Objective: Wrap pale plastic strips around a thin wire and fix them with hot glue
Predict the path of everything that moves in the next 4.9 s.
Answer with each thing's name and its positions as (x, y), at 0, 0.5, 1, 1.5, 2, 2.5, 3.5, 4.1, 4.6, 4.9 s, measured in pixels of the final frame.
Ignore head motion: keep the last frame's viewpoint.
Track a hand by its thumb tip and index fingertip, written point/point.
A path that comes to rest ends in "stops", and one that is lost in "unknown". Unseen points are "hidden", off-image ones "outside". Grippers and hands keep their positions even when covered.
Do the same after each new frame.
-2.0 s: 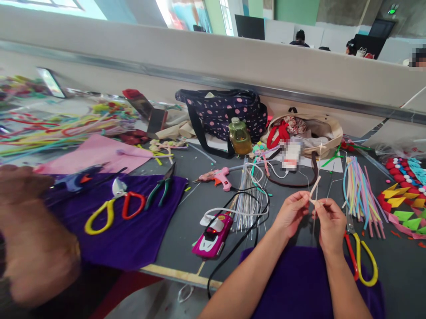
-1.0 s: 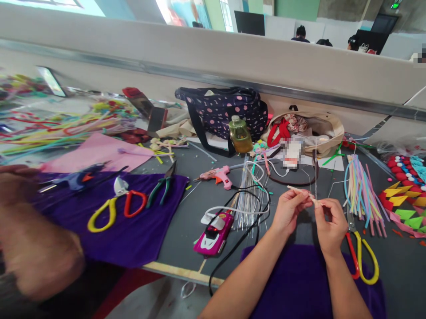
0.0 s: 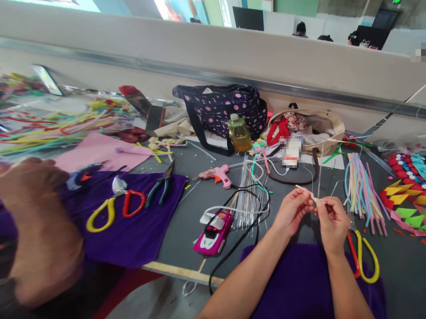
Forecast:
thin metal wire: (317, 198) (312, 204) (314, 198) (315, 197) (312, 198) (310, 199) (317, 197) (309, 202) (309, 200) (315, 197)
right hand: (320, 204)/(319, 205) (314, 209)/(309, 205) (317, 204)/(315, 205) (317, 201)/(317, 202) (316, 203)/(315, 206) (315, 206)/(312, 206) (319, 202)/(318, 203) (313, 210)/(308, 206) (314, 208)/(310, 207) (317, 202)/(316, 203)

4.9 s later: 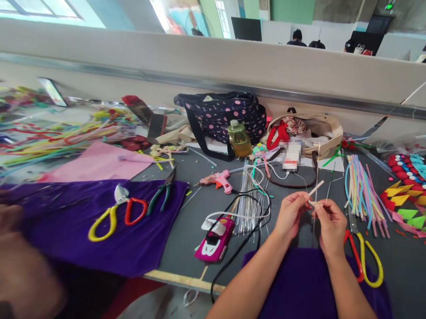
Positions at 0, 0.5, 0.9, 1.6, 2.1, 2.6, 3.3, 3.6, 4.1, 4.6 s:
pale pink plastic strip: (312, 192) (314, 193) (309, 196) (305, 194) (301, 195) (306, 198) (305, 197) (304, 195) (302, 194) (299, 193)

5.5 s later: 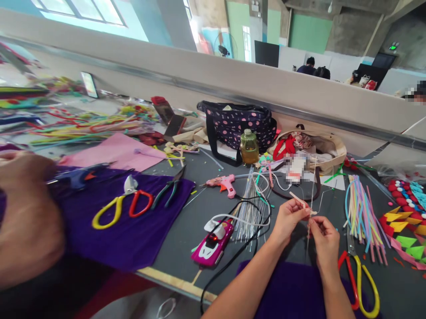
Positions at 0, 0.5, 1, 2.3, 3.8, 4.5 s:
pale pink plastic strip: (303, 205) (304, 203) (306, 204) (308, 210) stops
thin metal wire: (311, 209) (312, 210) (314, 213) (317, 218) (316, 219) (313, 219)

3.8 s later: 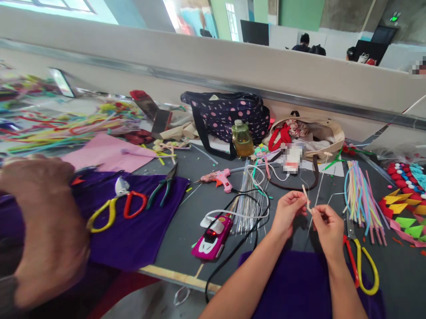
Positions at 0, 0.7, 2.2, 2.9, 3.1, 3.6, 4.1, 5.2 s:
right hand: (313, 210)/(312, 214) (312, 213)/(310, 216) (310, 215)/(309, 220) (312, 213)/(311, 217) (314, 212)/(313, 216) (316, 209)/(315, 215) (314, 212)/(313, 216) (311, 217)/(307, 222)

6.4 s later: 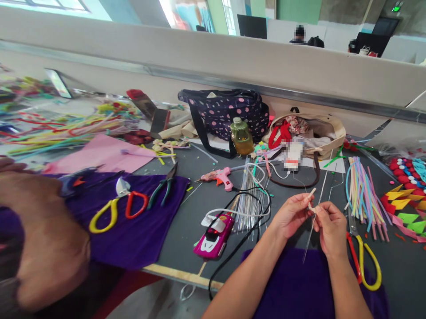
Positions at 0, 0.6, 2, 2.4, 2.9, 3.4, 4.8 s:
left hand: (312, 200)/(314, 199) (310, 198)/(312, 192) (306, 192)/(306, 197) (306, 194)/(307, 199) (312, 198)/(306, 200) stops
right hand: (317, 206)/(317, 212) (314, 212)/(312, 216) (317, 208)/(316, 214) (314, 210)/(315, 215) (315, 212)/(314, 217) (311, 215)/(308, 219) (314, 211)/(313, 216)

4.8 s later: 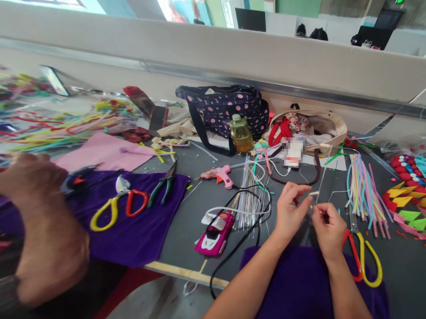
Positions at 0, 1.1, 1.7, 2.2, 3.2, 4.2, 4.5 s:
left hand: (312, 197)/(311, 190) (308, 192)/(306, 198) (313, 196)/(308, 198) (310, 196)/(308, 199) (311, 196)/(311, 198) (308, 194)/(309, 199) (308, 192)/(307, 196)
right hand: (315, 209)/(314, 214) (316, 207)/(316, 214) (314, 212)/(312, 217) (311, 214)/(308, 220) (317, 207)/(317, 214) (313, 212)/(310, 216) (315, 211)/(313, 216)

